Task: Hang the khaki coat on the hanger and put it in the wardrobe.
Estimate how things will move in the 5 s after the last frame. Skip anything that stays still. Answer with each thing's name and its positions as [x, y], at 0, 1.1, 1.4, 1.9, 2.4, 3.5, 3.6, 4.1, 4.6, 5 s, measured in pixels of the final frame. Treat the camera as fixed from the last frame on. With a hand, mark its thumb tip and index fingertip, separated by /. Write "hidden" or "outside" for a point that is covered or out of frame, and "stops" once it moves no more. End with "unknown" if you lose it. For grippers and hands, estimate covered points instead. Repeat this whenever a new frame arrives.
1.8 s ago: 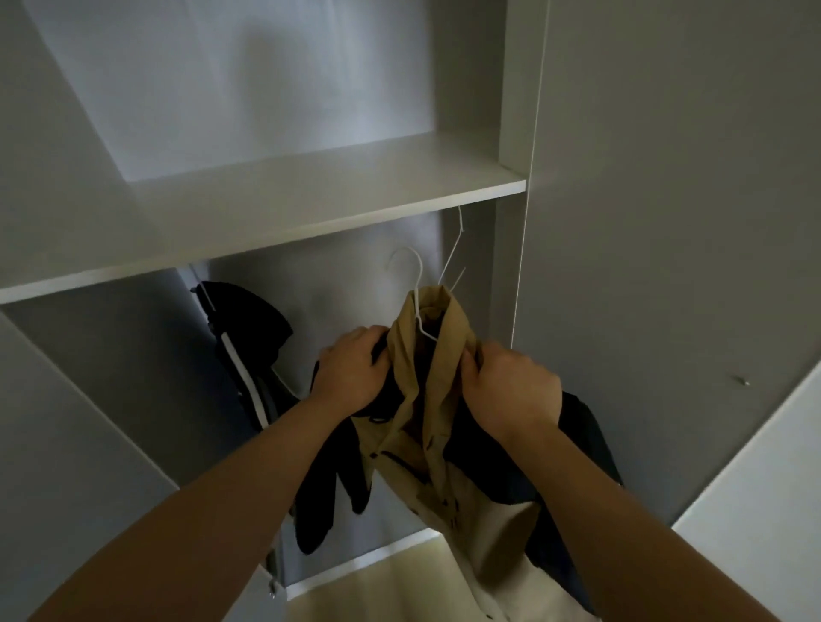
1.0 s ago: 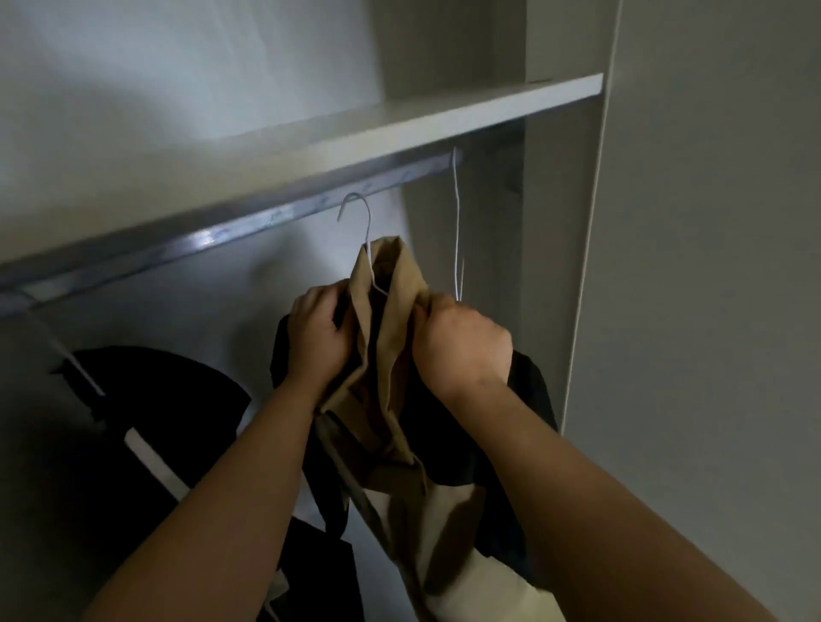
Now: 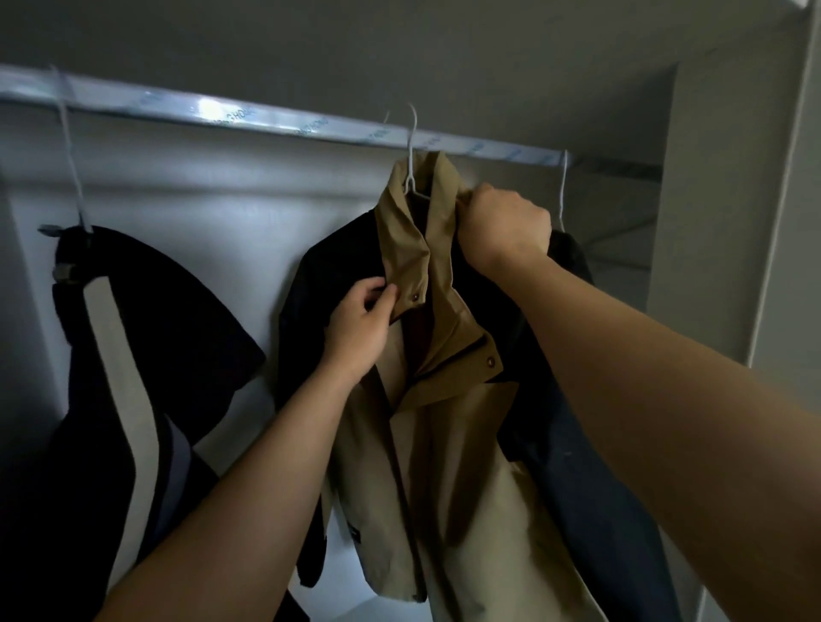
khaki and black coat: [436, 404] [399, 397] [402, 394] [404, 395] [400, 397] [399, 402] [402, 404] [414, 407] [421, 407] [401, 398]
white wire hanger: [410, 177] [403, 295] stops
left hand: [392, 288]/[389, 280] [389, 481]/[396, 449] [399, 471]/[399, 469] [418, 492]/[413, 476] [407, 500]/[394, 492] [408, 608]/[392, 614] [401, 600]/[379, 613] [406, 576]/[401, 583] [436, 565]/[428, 563] [407, 593]/[409, 609]
right hand: [474, 201]/[478, 217] [410, 467]/[413, 440] [441, 421]/[440, 427] [436, 464]/[439, 447] [432, 467]/[435, 468] [428, 510]/[424, 516] [437, 506]/[432, 510] [415, 584]/[448, 565] [433, 611]/outside outside

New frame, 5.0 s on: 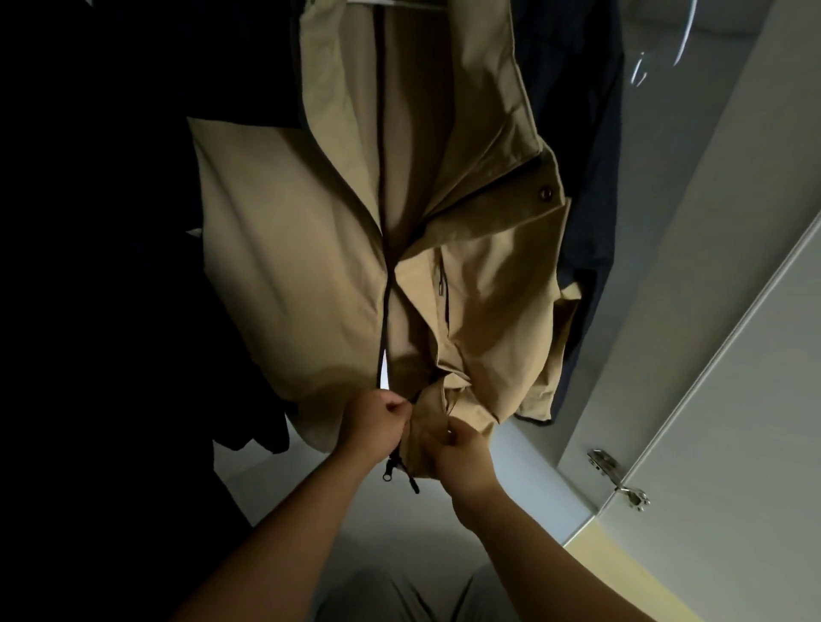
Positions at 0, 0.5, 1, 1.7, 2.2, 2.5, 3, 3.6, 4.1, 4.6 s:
khaki and black coat: [391, 212] [398, 213] [394, 212] [391, 218] [387, 213] [385, 216] [387, 233] [399, 258] [400, 276] [392, 261]
left hand: [407, 403]/[410, 416] [406, 419]/[413, 416] [430, 434]/[422, 434] [437, 462]/[434, 457] [441, 448]/[442, 446] [441, 441]/[431, 439] [396, 435]/[402, 445] [382, 445]/[381, 455] [414, 463]/[415, 444] [418, 425]/[428, 423]
right hand: [432, 441]/[430, 430] [433, 455]/[428, 483] [424, 472]/[414, 477] [436, 473]/[430, 480] [449, 448]/[458, 447] [446, 451]/[448, 457] [434, 471]/[430, 473] [430, 476]/[427, 480] [437, 475]/[434, 472] [437, 455]/[435, 456]

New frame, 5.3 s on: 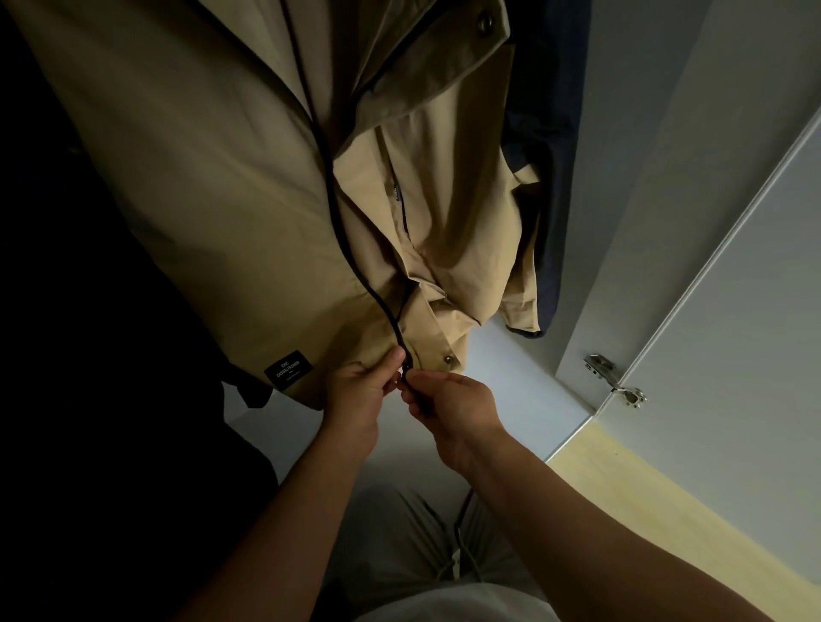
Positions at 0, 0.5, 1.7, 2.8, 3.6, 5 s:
khaki and black coat: [336, 167] [339, 167] [335, 171] [353, 201] [358, 186] [357, 156]
left hand: [400, 352]/[402, 362] [393, 349]/[395, 366] [387, 365]/[366, 402] [372, 438]/[361, 441] [375, 399]/[360, 405] [358, 322]/[347, 335]
right hand: [409, 381]/[407, 383] [406, 375]/[406, 376] [399, 372]/[406, 371] [386, 410]/[390, 408] [377, 387]/[376, 394] [367, 320]/[366, 314]

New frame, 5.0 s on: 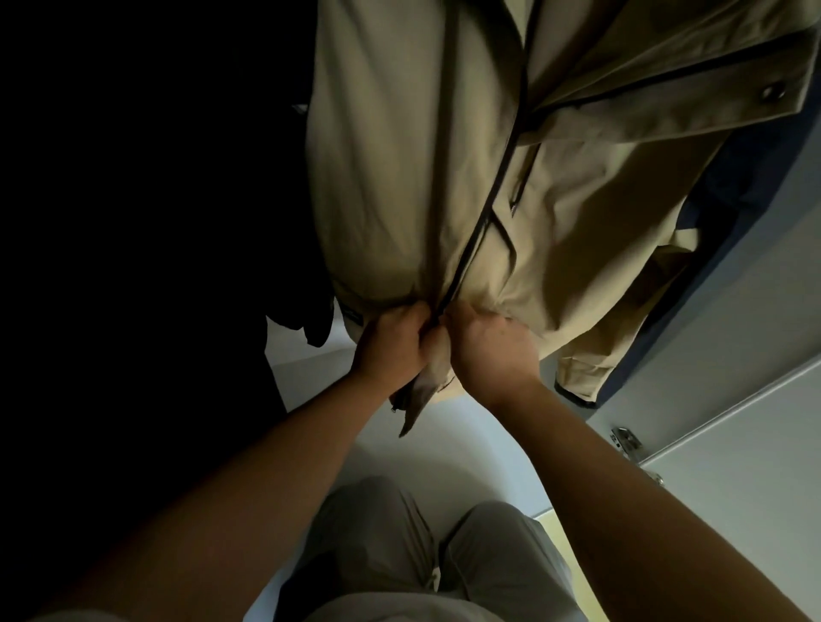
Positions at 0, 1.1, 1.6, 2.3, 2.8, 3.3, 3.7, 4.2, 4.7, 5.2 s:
khaki and black coat: [500, 173] [536, 98] [551, 96] [570, 98] [570, 75] [562, 80] [549, 87] [542, 82] [545, 63] [532, 67]
left hand: [438, 321]/[423, 329] [508, 168]/[479, 180] [521, 138]/[510, 118] [566, 32]/[529, 73] [555, 20]/outside outside outside outside outside outside
right hand: [454, 321]/[453, 316] [533, 138]/[539, 158] [587, 40]/[590, 45] outside outside outside outside outside outside outside

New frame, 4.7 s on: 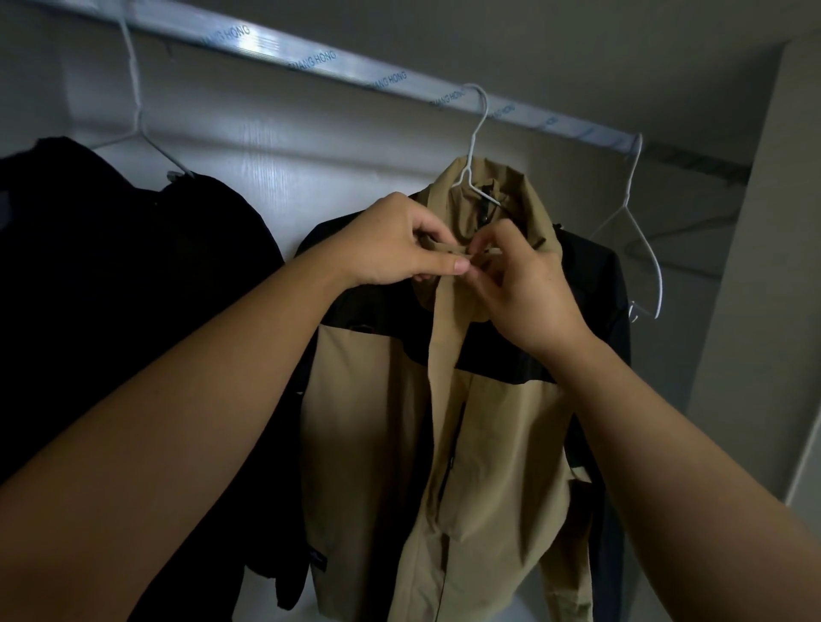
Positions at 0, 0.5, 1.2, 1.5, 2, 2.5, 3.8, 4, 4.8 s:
khaki and black coat: [446, 391] [442, 388] [444, 390] [455, 392] [443, 370] [434, 425] [432, 444] [434, 440] [439, 387]
left hand: [465, 265]/[461, 259] [452, 249]/[454, 255] [461, 245]/[465, 253] [459, 288]/[439, 221] [425, 489]/[402, 471] [402, 576]/[390, 585] [422, 595]/[403, 572] [425, 611]/[394, 571] [418, 520]/[398, 499]
right hand: [459, 260]/[475, 246] [454, 257]/[466, 262] [460, 256]/[471, 259] [478, 314]/[503, 294] [441, 503]/[444, 500] outside outside outside [469, 555]/[481, 550]

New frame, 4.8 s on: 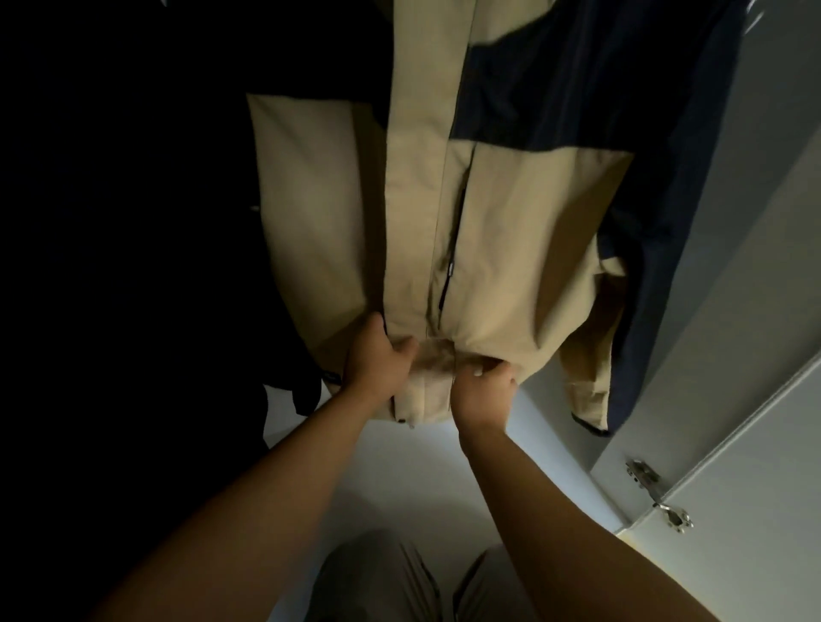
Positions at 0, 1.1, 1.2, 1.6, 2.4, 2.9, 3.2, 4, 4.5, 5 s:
khaki and black coat: [436, 192] [434, 178] [434, 169] [445, 138] [448, 112] [430, 124] [425, 120] [433, 139] [423, 112] [409, 116]
left hand: [417, 339]/[396, 321] outside outside outside outside outside outside outside outside outside
right hand: [472, 368]/[485, 363] outside outside outside outside outside outside outside outside outside

